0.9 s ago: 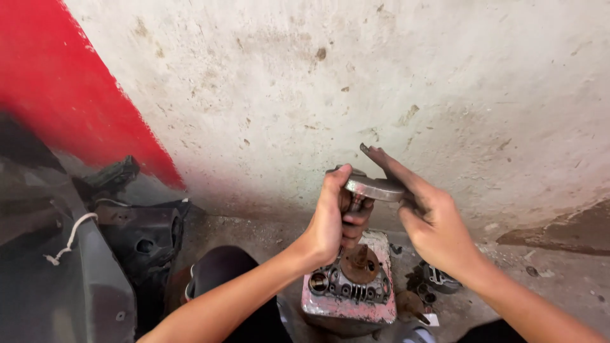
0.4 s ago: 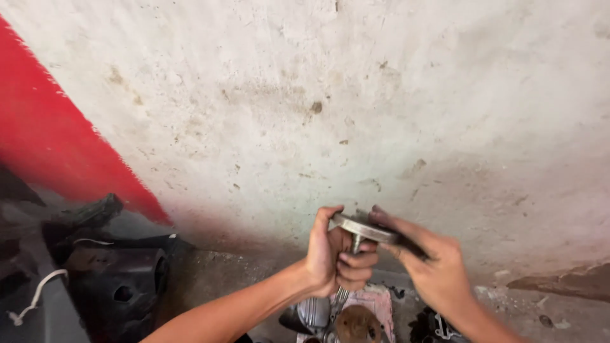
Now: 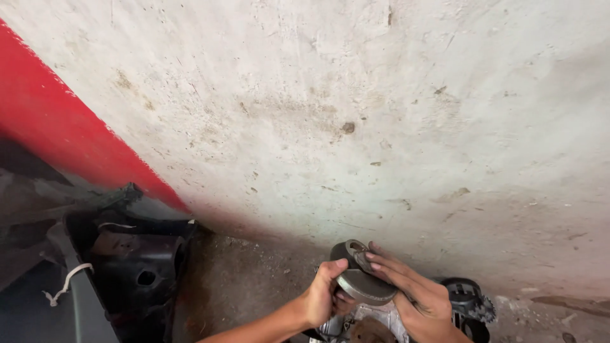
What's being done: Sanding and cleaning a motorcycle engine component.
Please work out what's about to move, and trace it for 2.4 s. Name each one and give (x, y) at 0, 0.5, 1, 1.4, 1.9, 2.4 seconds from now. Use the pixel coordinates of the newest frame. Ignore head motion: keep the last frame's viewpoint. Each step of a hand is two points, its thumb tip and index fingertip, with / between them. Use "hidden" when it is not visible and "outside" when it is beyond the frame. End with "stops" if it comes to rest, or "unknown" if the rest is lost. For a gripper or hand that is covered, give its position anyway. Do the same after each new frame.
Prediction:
steel crankshaft half with round web and shaft: (361, 279) (360, 243) (341, 229) (339, 228) (347, 229) (355, 226)
thin dark metal file: (393, 281) (397, 247) (377, 231) (374, 230) (379, 231) (386, 229)
left hand: (340, 258)/(339, 292) (332, 221)/(348, 258) (317, 203)/(335, 242) (314, 205)/(334, 242) (323, 206)/(340, 242) (327, 202)/(353, 242)
right hand: (393, 281)/(374, 266) (390, 249)/(384, 226) (377, 235)/(360, 214) (371, 237)/(354, 217) (373, 237)/(361, 216) (372, 235)/(366, 216)

